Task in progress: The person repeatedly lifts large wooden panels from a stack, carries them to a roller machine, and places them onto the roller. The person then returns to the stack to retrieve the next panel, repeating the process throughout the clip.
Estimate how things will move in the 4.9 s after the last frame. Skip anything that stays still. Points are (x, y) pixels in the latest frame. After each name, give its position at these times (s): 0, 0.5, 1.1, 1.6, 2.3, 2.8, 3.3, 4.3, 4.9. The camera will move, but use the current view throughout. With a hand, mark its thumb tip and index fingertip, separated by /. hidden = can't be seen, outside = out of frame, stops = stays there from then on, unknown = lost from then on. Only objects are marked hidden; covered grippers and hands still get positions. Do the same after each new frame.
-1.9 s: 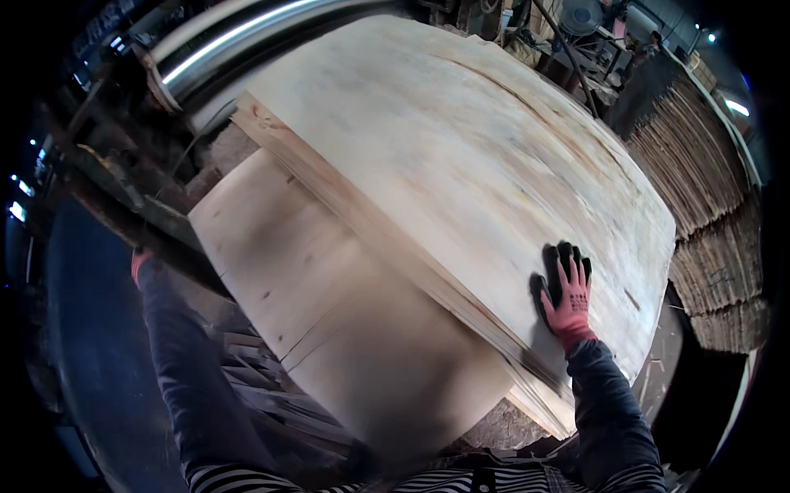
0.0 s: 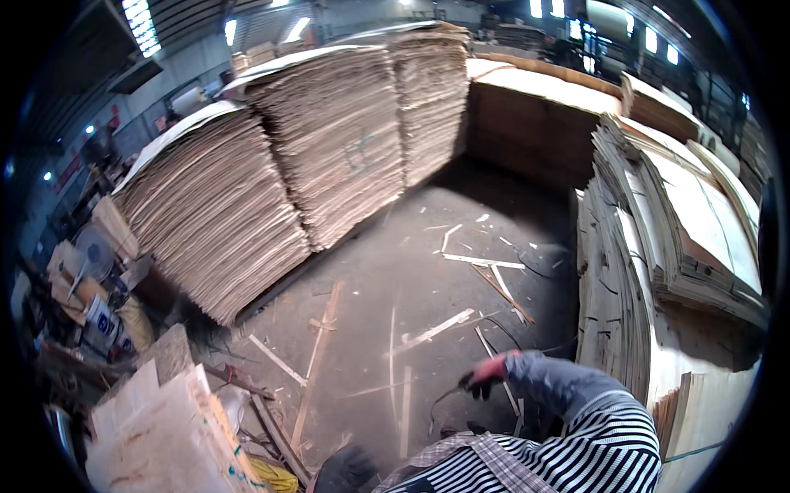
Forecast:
dark binding string: (441, 398) (439, 211) hidden hidden hidden hidden hidden hidden hidden
left hand: (337, 455)/(353, 446) (334, 357)/(348, 356) (243, 326)/(256, 326) (218, 338)/(224, 339) (313, 429)/(310, 431) outside/(344, 492) outside outside outside
right hand: (466, 385)/(463, 386) (458, 106)/(472, 65) (318, 125)/(324, 94) (211, 167)/(208, 151) (142, 225)/(134, 209) (134, 278)/(128, 261) (119, 308)/(116, 293) (170, 357)/(169, 377) outside

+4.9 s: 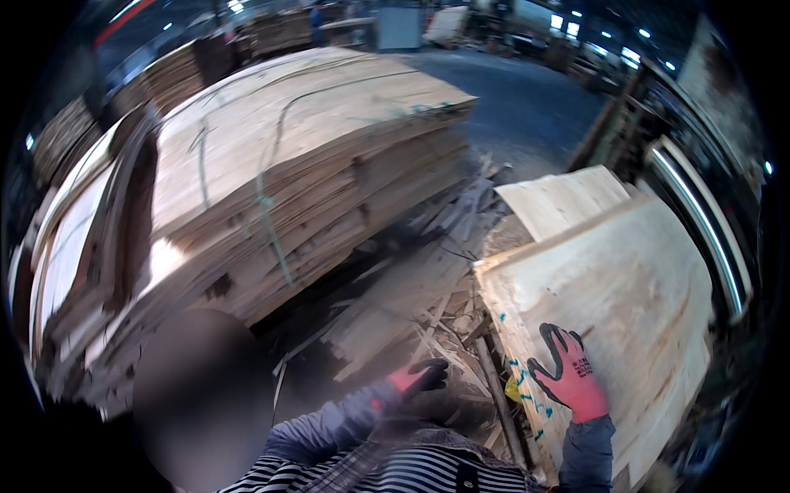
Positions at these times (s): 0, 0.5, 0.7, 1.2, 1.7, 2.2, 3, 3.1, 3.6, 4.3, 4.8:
bundle of knotty wood veneer sheets: (309, 129) (309, 129) (309, 129) (254, 142) (268, 153) (265, 163) (255, 176) (270, 187) (305, 188) (326, 222) (322, 200)
left hand: (433, 367)/(445, 363) (197, 282)/(195, 275) (167, 260)/(161, 257) (170, 209)/(163, 221) (166, 222)/(157, 229) (180, 253)/(189, 252) (233, 271)/(238, 267) (272, 306)/(279, 301) (188, 283)/(208, 275) (277, 381)/(279, 374) (220, 256)/(221, 259)
right hand: (537, 373)/(553, 330) (371, 331)/(366, 296) (338, 316)/(336, 286) (339, 320)/(343, 293) (353, 316)/(353, 289) (324, 216)/(329, 209) (311, 216)/(311, 208) (355, 229)/(351, 227) (383, 251)/(378, 249) (467, 271)/(465, 280) (468, 284)/(468, 289)

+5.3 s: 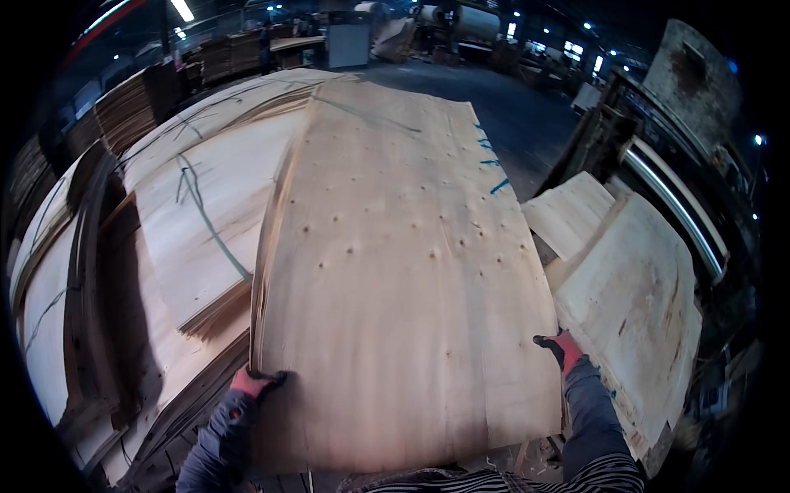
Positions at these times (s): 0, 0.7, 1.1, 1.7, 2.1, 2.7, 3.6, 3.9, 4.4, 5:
bundle of knotty wood veneer sheets: (395, 259) (417, 293) (420, 274) (491, 310) (638, 319) (628, 332) (639, 292) (641, 280) (624, 265) (630, 273)
long thin wood strip: hidden hidden hidden hidden (561, 165) (561, 165) (561, 165) (561, 165) (530, 155) (572, 201)
left hand: (279, 378)/(263, 361) (289, 403)/(273, 390) (280, 360)/(289, 360) (308, 340)/(304, 326) (484, 322)/(476, 310) (484, 325)/(477, 304) (550, 305)/(541, 303) (515, 253)/(505, 242) (459, 162)/(460, 146) (512, 262)/(513, 274)
right hand: (540, 340)/(541, 330) (535, 369)/(541, 358) (546, 383)/(550, 369) (547, 460)/(555, 446) (636, 464)/(641, 455) (612, 449)/(642, 428) (598, 418)/(626, 398) (613, 362)/(631, 342) (583, 329)/(600, 304) (582, 328)/(600, 311)

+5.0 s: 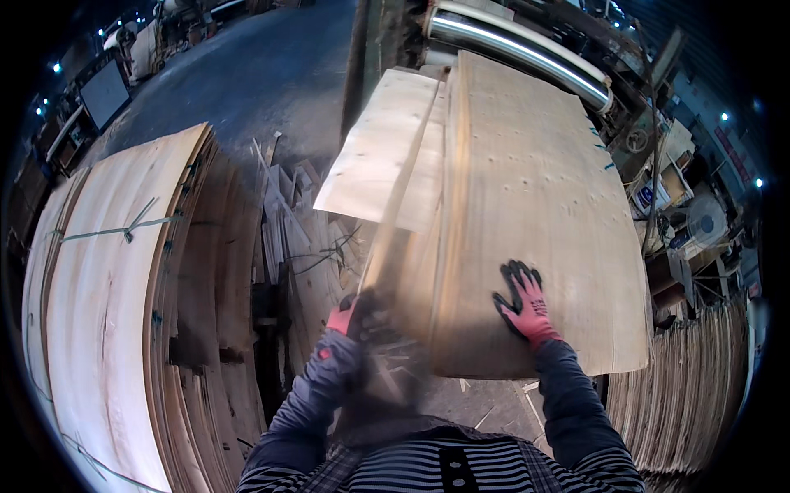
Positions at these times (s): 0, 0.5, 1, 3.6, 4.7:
bundle of knotty wood veneer sheets: (531, 203) (553, 223) (542, 206) (526, 210) (549, 276)
long thin wood strip: (400, 191) (400, 253) (308, 282) (293, 147) hidden
left hand: (362, 302)/(374, 313) (325, 433)/(305, 422) (297, 376)/(289, 376) (418, 272)/(432, 240) (481, 287)/(466, 247)
right hand: (502, 308)/(513, 274) (494, 300)/(508, 269) (500, 304)/(513, 272) (503, 302)/(521, 272) (586, 363)/(601, 335)

